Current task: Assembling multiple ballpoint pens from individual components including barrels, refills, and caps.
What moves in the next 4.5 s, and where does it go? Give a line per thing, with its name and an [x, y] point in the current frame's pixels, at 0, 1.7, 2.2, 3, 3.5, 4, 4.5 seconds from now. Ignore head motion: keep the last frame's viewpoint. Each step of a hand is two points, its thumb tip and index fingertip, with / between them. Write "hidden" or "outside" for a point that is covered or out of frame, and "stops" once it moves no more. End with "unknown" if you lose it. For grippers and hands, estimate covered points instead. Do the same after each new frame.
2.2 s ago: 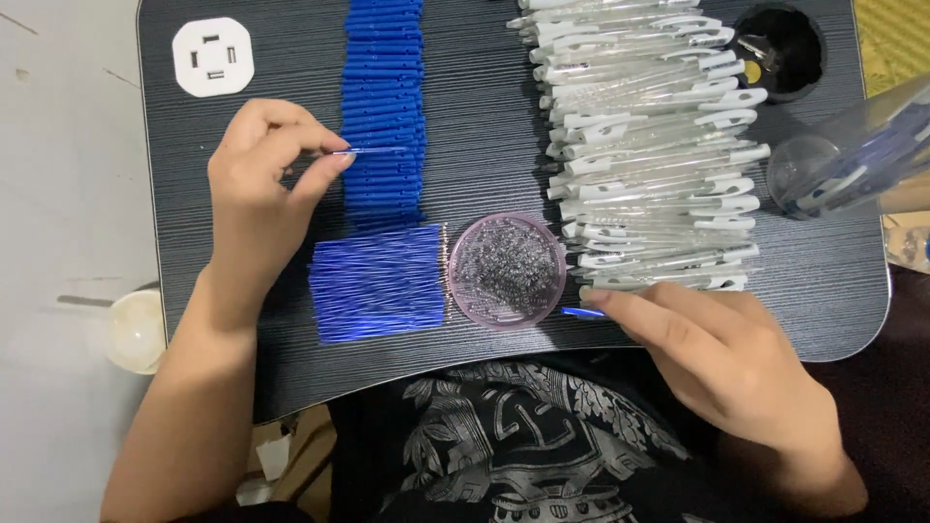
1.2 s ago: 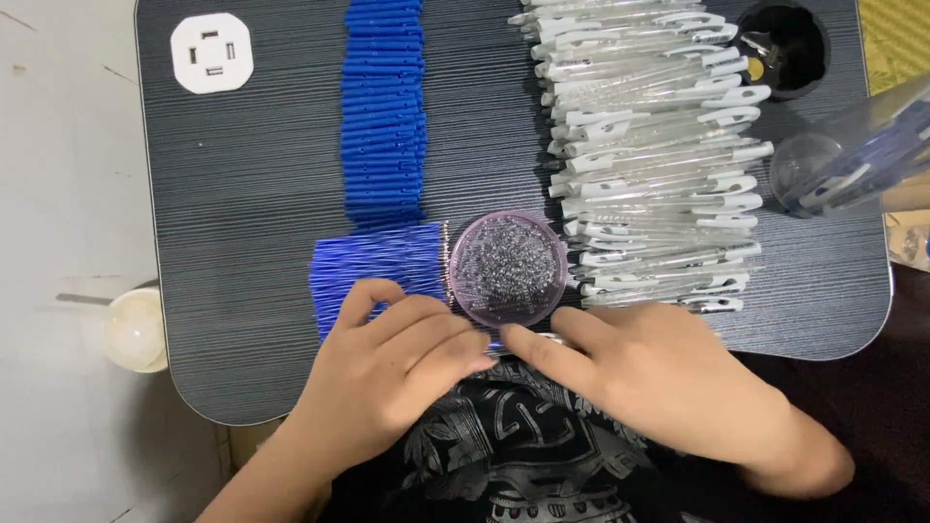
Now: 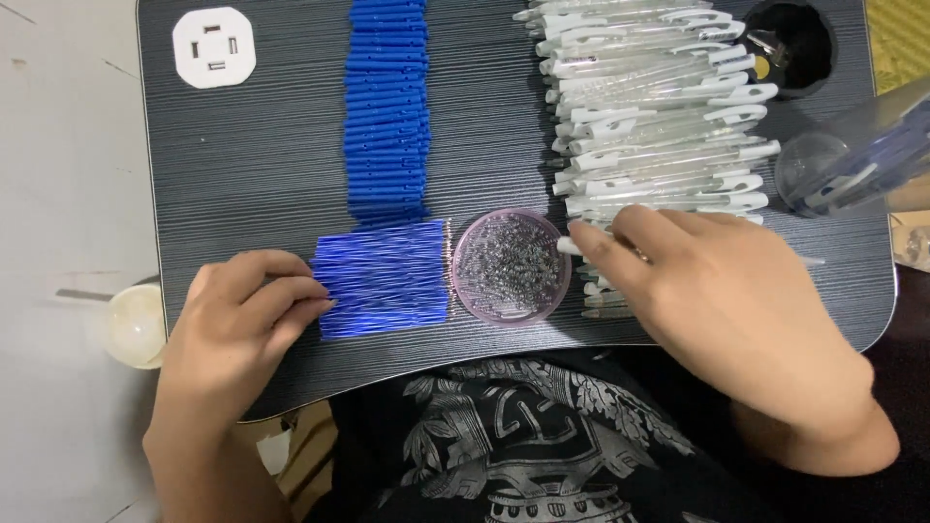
clear pen barrel with white clip: hidden hidden hidden [563, 372] [543, 373] [523, 374] [542, 382]
left hand: [320, 302]/[320, 302] [326, 313]/[320, 310] [327, 316]/[321, 314] [472, 417]/[478, 377] [512, 441]/[486, 424] [506, 386]/[492, 380] [510, 401]/[490, 396]

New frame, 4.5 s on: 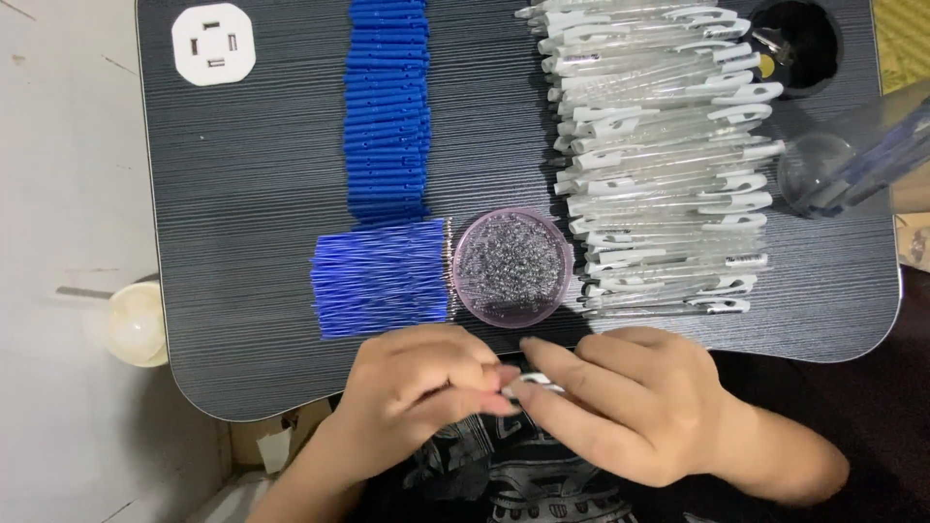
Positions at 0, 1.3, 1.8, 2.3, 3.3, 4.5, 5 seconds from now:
blue ink refill: hidden hidden hidden [481, 275] [378, 286] hidden hidden
clear pen barrel with white clip: [543, 384] hidden [639, 288] [659, 263] [729, 226] hidden hidden
left hand: [511, 402]/[490, 397] [356, 148]/[349, 143] [493, 316]/[498, 280] [427, 293]/[427, 280] [337, 290]/[334, 283] [345, 292]/[342, 286] [339, 296]/[335, 289]
right hand: [535, 403]/[529, 387] [641, 280]/[594, 266] [579, 284]/[548, 282] [612, 245]/[560, 253] [679, 228]/[702, 223] unknown

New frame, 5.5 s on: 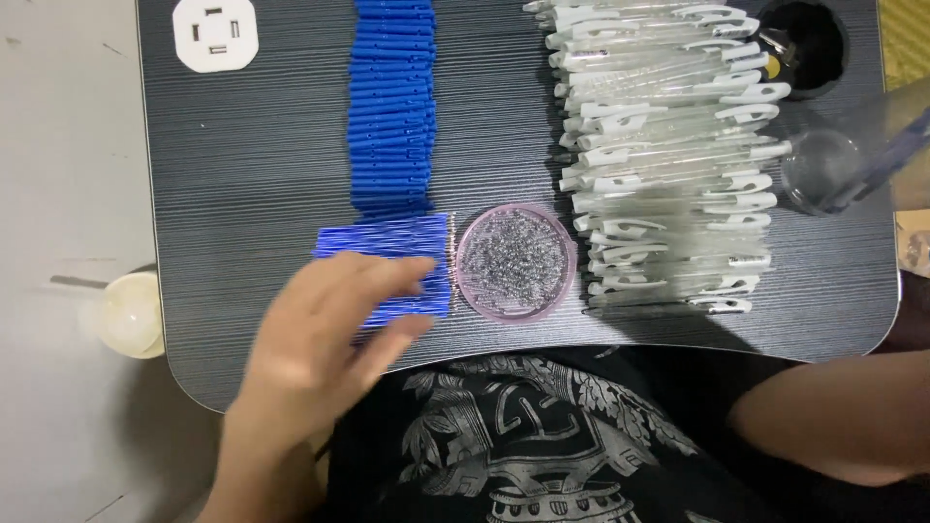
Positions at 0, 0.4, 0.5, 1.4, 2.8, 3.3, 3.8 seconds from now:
blue pen plunger: hidden [505, 329] [504, 344] [370, 187] hidden hidden hidden
blue ink refill: hidden hidden hidden [587, 259] [512, 318] [489, 293] [384, 266]
clear pen barrel with white clip: hidden [541, 335] [541, 344] hidden hidden [664, 282] [689, 264]
left hand: [428, 322]/[426, 273] [502, 354]/[499, 340] [502, 358]/[497, 336] [341, 203]/[324, 194] [511, 345]/[492, 313] [413, 308]/[411, 313] [328, 274]/[325, 279]

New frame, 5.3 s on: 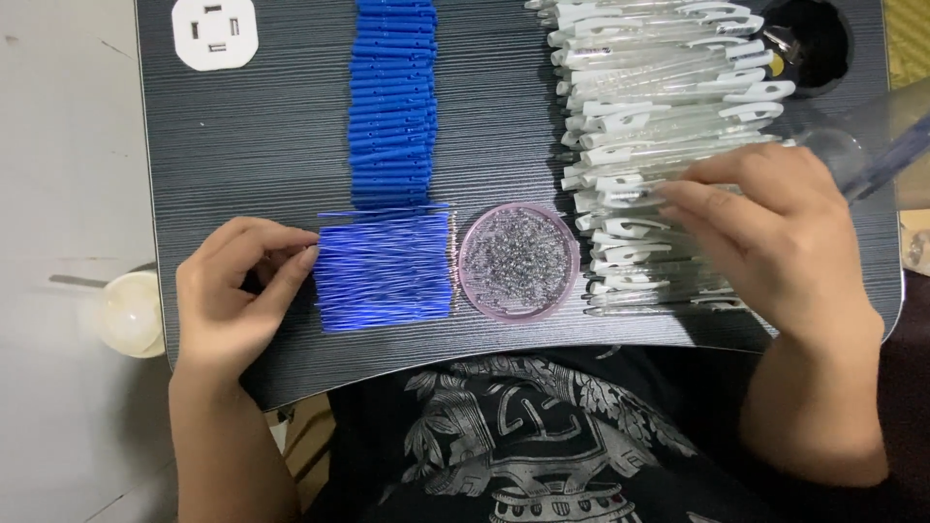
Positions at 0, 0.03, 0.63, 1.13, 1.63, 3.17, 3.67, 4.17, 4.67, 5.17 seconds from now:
blue pen plunger: hidden hidden hidden hidden hidden hidden hidden hidden [506, 327] [476, 298]
blue ink refill: hidden hidden hidden hidden hidden hidden hidden hidden [637, 292] [600, 333]
clear pen barrel with white clip: hidden hidden hidden hidden hidden hidden hidden hidden [652, 291] [640, 342]
left hand: [315, 249]/[315, 243] [315, 249]/[316, 242] [323, 221]/[329, 196] [327, 216]/[326, 216] [320, 226]/[317, 226] [336, 286]/[336, 267] [341, 291]/[339, 272] [387, 317]/[385, 292] [504, 340]/[511, 325] [464, 297]/[476, 295]
right hand: [668, 204]/[663, 190] [671, 202]/[666, 190] [683, 199]/[682, 193] stops

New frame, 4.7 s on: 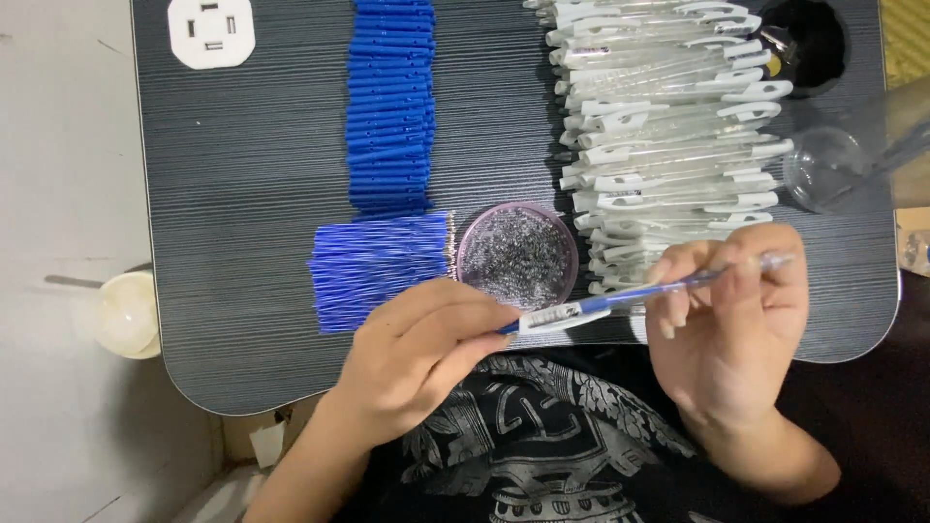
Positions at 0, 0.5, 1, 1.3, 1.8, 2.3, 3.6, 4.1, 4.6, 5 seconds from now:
blue pen plunger: [507, 327] [477, 298] [363, 228] [337, 248] [326, 251] [326, 252] [370, 309] [372, 327] [356, 178] [379, 157]
blue ink refill: [639, 292] [602, 333] [474, 185] [458, 227] [448, 228] [448, 229] [481, 290] [486, 287] [513, 312] [551, 330]
clear pen barrel with white clip: [654, 291] [642, 342] [773, 240] [689, 265] [700, 271] [683, 290] [624, 289] [600, 333] [553, 334] [591, 337]
left hand: [505, 340]/[512, 324] [466, 297]/[477, 294] [306, 246]/[310, 244] [280, 255]/[278, 253] [267, 257]/[272, 255] [268, 257]/[270, 255] [322, 330]/[311, 321] [323, 347]/[318, 337] [315, 211]/[300, 198] [364, 158]/[358, 160]
right hand: [733, 268]/[724, 268] [723, 372]/[684, 355] [875, 226]/[830, 235] [752, 259]/[730, 266] [736, 266]/[723, 268] [682, 301]/[703, 281] [632, 311]/[629, 293] [565, 325]/[561, 289] [522, 290]/[512, 269] [541, 293]/[518, 275]

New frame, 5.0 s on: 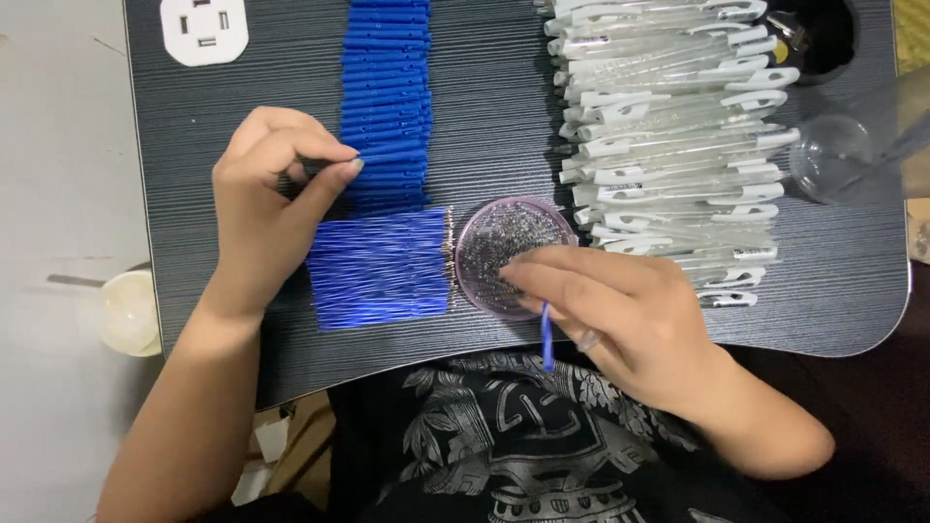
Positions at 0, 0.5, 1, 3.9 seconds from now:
blue ink refill: [546, 331] [566, 341] [468, 335] hidden
clear pen barrel with white clip: [587, 338] [592, 339] [541, 351] hidden
left hand: [356, 157]/[350, 158] [325, 149]/[326, 142] [441, 404]/[437, 357] [398, 305]/[400, 276]
right hand: [536, 293]/[512, 275] [581, 279]/[520, 269] [529, 284]/[498, 282] unknown

